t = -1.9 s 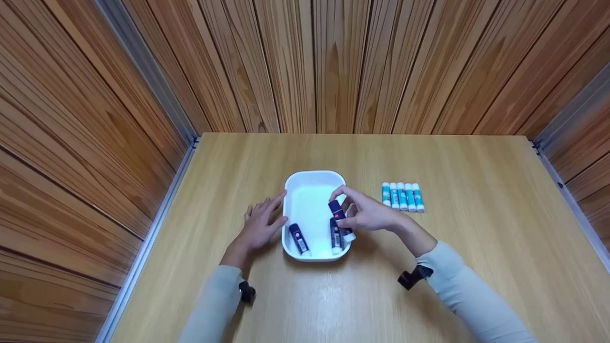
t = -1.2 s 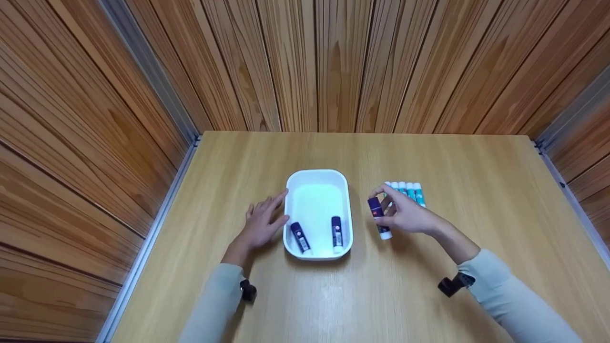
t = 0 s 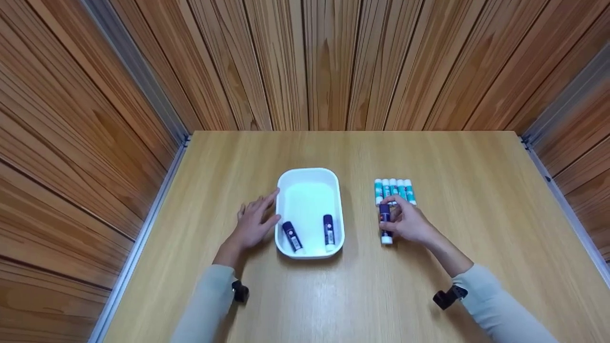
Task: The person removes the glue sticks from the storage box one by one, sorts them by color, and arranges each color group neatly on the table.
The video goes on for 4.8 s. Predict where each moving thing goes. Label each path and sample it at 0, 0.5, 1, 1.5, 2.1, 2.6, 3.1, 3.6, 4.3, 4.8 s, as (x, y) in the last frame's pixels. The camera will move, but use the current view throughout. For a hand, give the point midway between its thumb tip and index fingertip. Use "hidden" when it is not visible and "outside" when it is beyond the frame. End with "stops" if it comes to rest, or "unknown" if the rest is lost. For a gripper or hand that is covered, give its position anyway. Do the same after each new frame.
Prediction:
right hand: (384, 215) (383, 217) (383, 220) (383, 211) (357, 210) (329, 211) (303, 220) (293, 228) (290, 235) (291, 237)

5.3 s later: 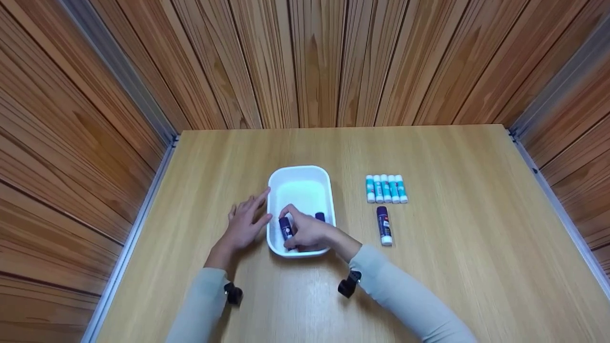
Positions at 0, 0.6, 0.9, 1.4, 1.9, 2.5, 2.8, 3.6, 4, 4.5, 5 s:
purple glue stick: (288, 233) (288, 233) (288, 232) (292, 228) (304, 216) (335, 210) (352, 209) (389, 215) (398, 221) (398, 227) (395, 226)
right hand: (285, 233) (286, 231) (287, 228) (292, 222) (305, 210) (336, 203) (352, 202) (390, 206) (399, 212) (398, 217) (396, 217)

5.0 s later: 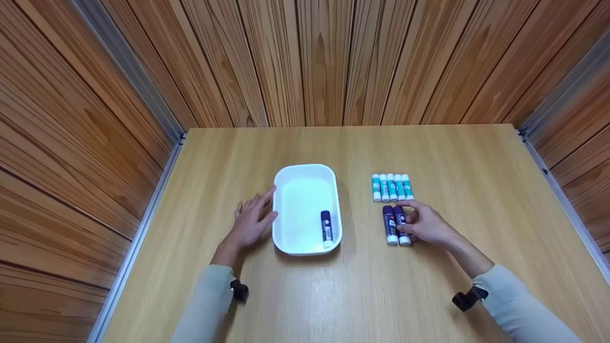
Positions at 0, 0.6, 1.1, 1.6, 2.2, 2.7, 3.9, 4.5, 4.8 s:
right hand: (402, 216) (402, 214) (400, 207) (373, 206) (336, 207) (317, 208) (298, 219) (293, 219) (291, 220)

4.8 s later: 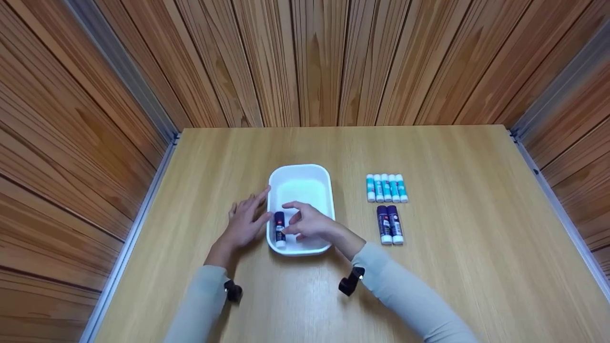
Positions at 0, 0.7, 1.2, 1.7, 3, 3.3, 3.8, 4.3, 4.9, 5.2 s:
purple glue stick: (279, 230) (280, 229) (286, 234) (290, 233) (301, 227) (306, 225) (320, 221) (337, 218) (359, 214) (372, 215)
right hand: (286, 220) (283, 224) (285, 231) (289, 231) (300, 221) (304, 218) (320, 215) (337, 210) (360, 205) (375, 206)

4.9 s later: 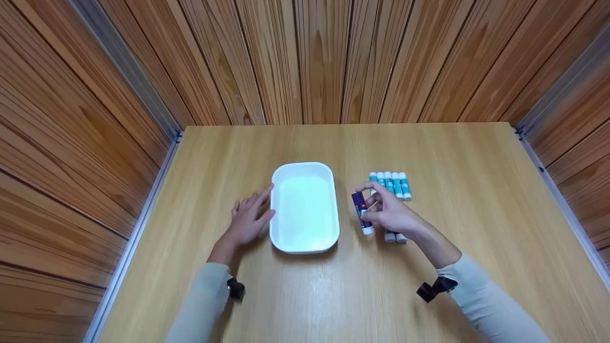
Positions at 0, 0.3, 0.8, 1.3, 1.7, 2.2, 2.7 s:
purple glue stick: (362, 212) (375, 213) (404, 212) (413, 217) (410, 221) stops
right hand: (363, 203) (378, 204) (405, 202) (415, 208) (412, 212) stops

